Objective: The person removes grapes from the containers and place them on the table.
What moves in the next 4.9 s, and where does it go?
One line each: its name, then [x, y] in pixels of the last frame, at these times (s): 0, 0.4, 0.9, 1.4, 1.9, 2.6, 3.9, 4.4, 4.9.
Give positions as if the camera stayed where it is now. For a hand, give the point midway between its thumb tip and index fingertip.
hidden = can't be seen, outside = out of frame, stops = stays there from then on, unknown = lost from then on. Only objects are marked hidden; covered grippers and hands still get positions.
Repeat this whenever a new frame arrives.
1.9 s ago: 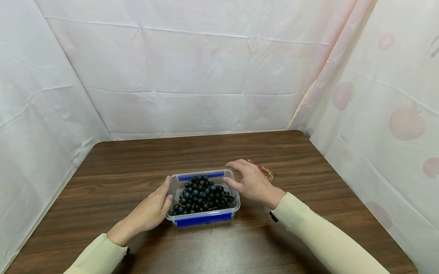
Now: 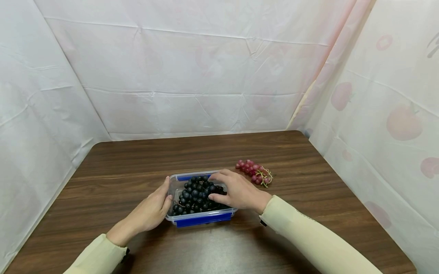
right hand: [208, 189] [206, 192] [204, 193] [202, 196] [202, 195] [203, 192] [209, 185] [208, 181] [210, 180]

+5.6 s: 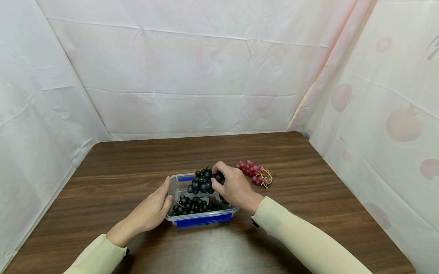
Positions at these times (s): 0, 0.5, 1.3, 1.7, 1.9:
large bunch of black grapes: [207, 182] [208, 180] [213, 176] [215, 173] [216, 172]
right hand: [211, 177] [213, 175] [217, 170] [219, 167] [221, 166]

